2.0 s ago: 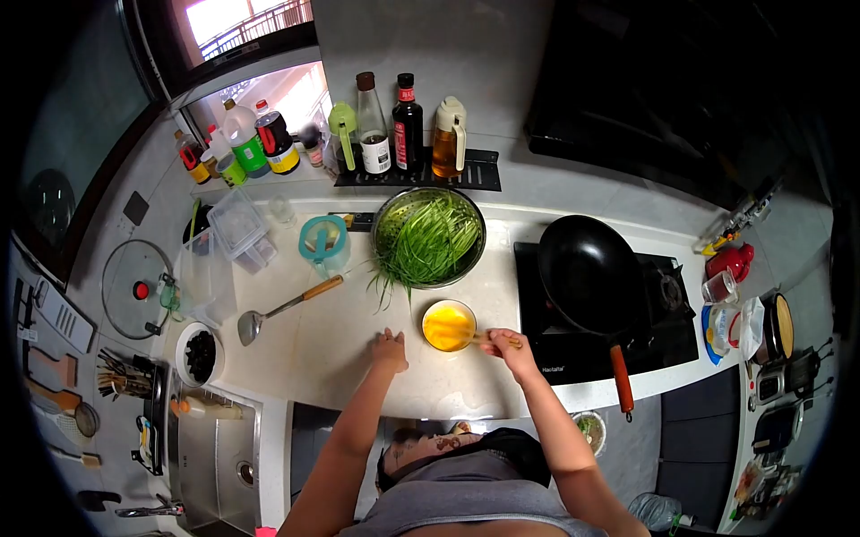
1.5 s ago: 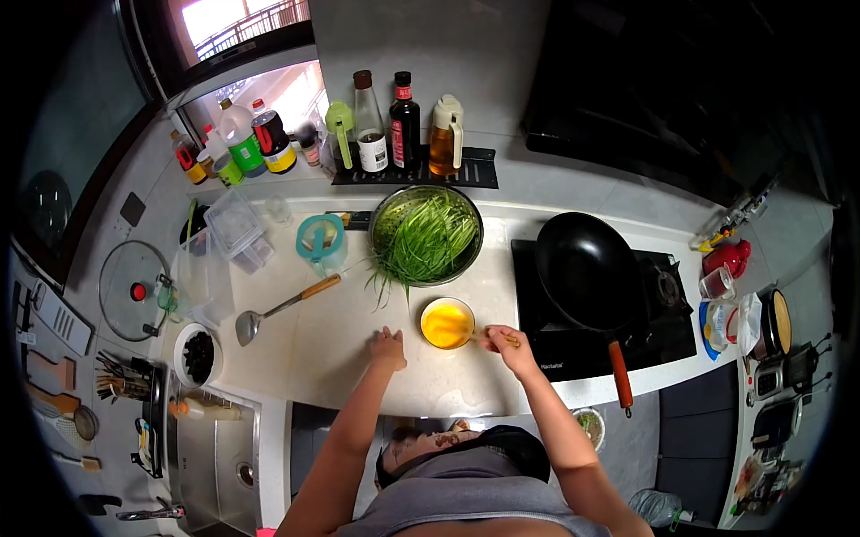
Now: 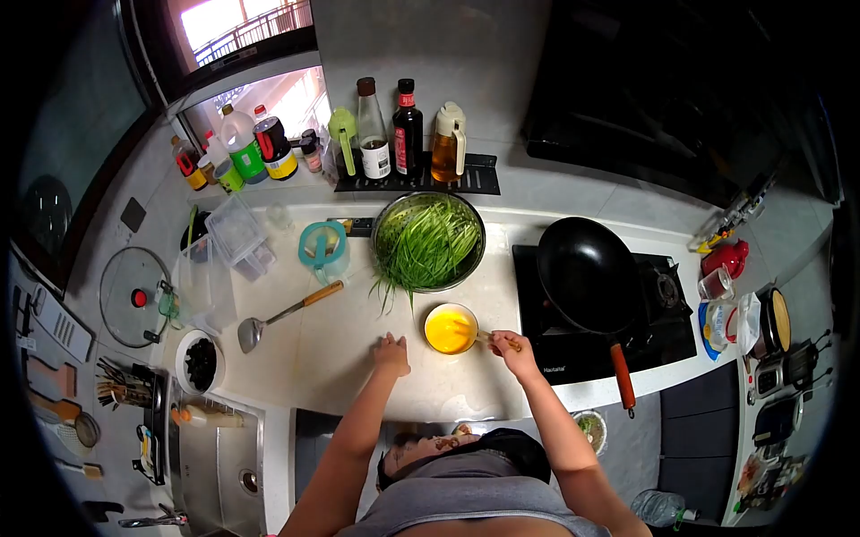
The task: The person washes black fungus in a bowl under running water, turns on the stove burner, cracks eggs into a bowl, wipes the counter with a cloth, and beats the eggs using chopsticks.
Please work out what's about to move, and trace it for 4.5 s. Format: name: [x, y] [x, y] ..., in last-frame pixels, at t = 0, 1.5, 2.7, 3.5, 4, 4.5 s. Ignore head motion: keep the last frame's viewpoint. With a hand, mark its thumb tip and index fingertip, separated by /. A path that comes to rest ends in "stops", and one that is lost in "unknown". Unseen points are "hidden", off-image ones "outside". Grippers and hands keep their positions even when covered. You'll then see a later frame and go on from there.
pair of wooden chopsticks: [488, 337] [487, 342] [488, 343] [468, 329] stops
left hand: [403, 367]/[401, 338] [402, 367]/[400, 337] [412, 347]/[407, 324] [433, 356]/[422, 346] [430, 361]/[424, 354] [431, 363]/[427, 354]
right hand: [493, 337]/[487, 338] [496, 338]/[491, 337] [525, 345]/[515, 345] [508, 332]/[495, 335] [492, 332]/[489, 333] [488, 337]/[486, 338]

